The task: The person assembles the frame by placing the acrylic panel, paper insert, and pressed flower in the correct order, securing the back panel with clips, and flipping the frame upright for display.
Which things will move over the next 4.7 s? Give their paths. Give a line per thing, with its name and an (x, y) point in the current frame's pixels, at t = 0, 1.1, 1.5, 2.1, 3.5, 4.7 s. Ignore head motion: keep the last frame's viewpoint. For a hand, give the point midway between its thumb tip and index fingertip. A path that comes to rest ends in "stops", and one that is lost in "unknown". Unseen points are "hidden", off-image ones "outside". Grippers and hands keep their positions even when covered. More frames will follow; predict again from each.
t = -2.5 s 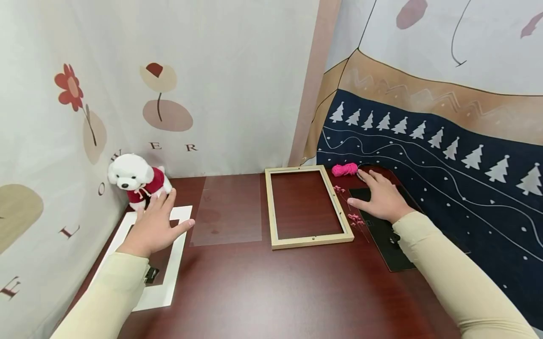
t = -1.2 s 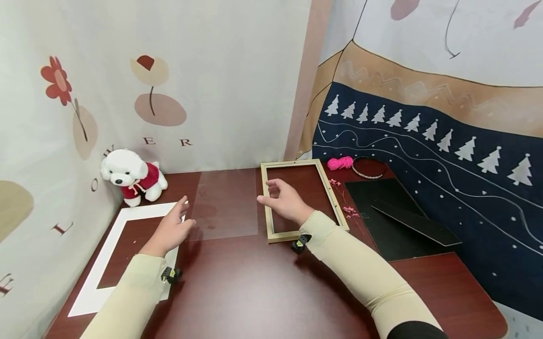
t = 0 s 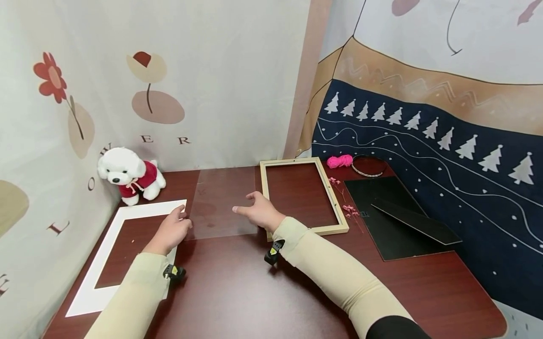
clear acrylic panel: (225, 201) (224, 198) (220, 194) (223, 195) (284, 192) (298, 194)
left hand: (178, 214) (175, 210) (179, 210) (178, 209) (243, 206) (263, 203)
right hand: (232, 203) (233, 202) (237, 200) (253, 198) (308, 193) (323, 193)

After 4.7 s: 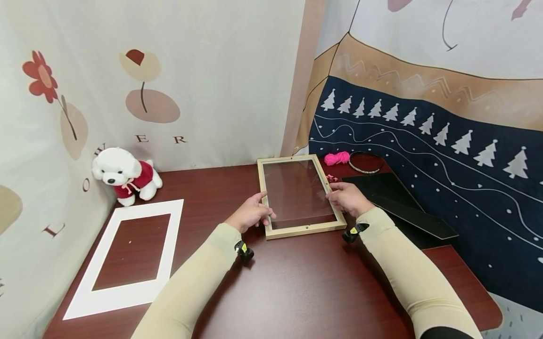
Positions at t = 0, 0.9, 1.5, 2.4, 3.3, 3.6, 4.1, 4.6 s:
clear acrylic panel: (296, 192) (297, 193) (297, 193) (280, 196) (270, 198) stops
light wooden picture frame: (299, 193) (299, 193) (298, 193) (280, 196) (270, 198) stops
left hand: (261, 201) (257, 204) (261, 215) (242, 221) (228, 221) (203, 213) (131, 222) (95, 243)
right hand: (321, 191) (322, 194) (323, 196) (307, 205) (298, 213) stops

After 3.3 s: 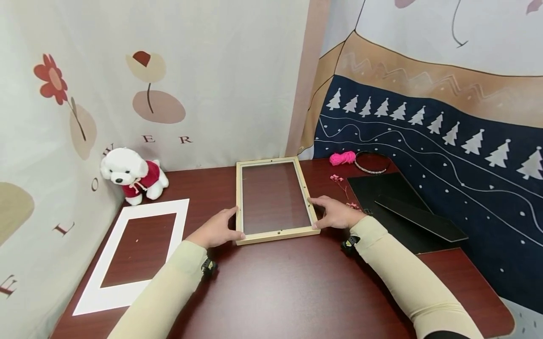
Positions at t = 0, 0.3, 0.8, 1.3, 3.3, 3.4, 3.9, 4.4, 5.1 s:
white paper mat insert: (139, 248) (139, 248) (139, 248) (139, 248) hidden (153, 246) (166, 233) (206, 210) (254, 192)
left hand: (232, 220) (208, 212) (137, 221) (103, 241) unknown

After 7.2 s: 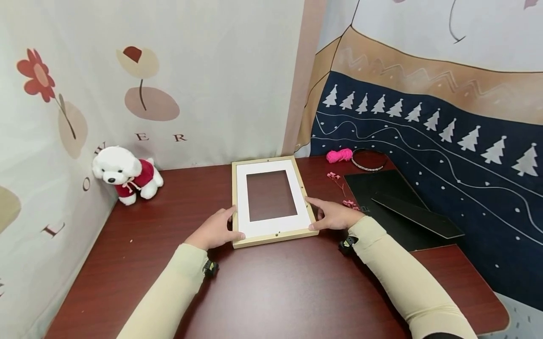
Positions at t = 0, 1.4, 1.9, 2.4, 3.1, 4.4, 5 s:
pink pressed flower sprig: (335, 178) (335, 178) (335, 178) (334, 178) (333, 178) (277, 176) (255, 182)
right hand: (299, 213) (338, 189) (335, 191) (334, 191) (333, 192) (277, 191) (256, 197)

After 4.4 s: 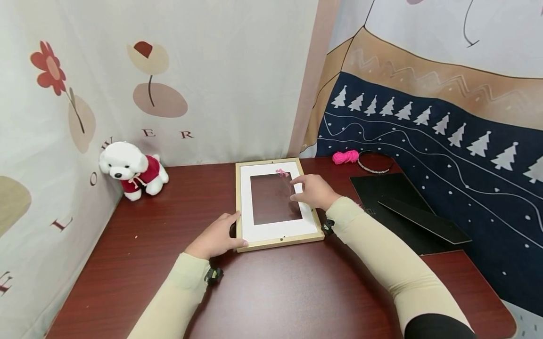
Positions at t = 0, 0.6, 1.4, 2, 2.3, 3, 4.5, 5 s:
pink pressed flower sprig: (284, 176) (262, 182) (259, 188) stops
right hand: (283, 191) (262, 196) (259, 201) (280, 193) (306, 196) (352, 210) (357, 222) (358, 224)

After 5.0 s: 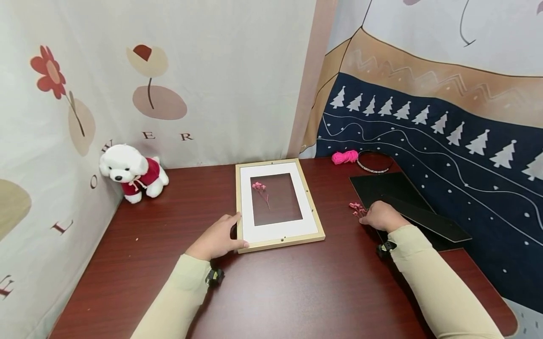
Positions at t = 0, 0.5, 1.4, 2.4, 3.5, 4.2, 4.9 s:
pink pressed flower sprig: (357, 209) (352, 205) (303, 183) (287, 184) stops
right hand: (358, 224) (355, 218) (303, 193) (281, 196) (280, 195) (336, 189) (404, 199)

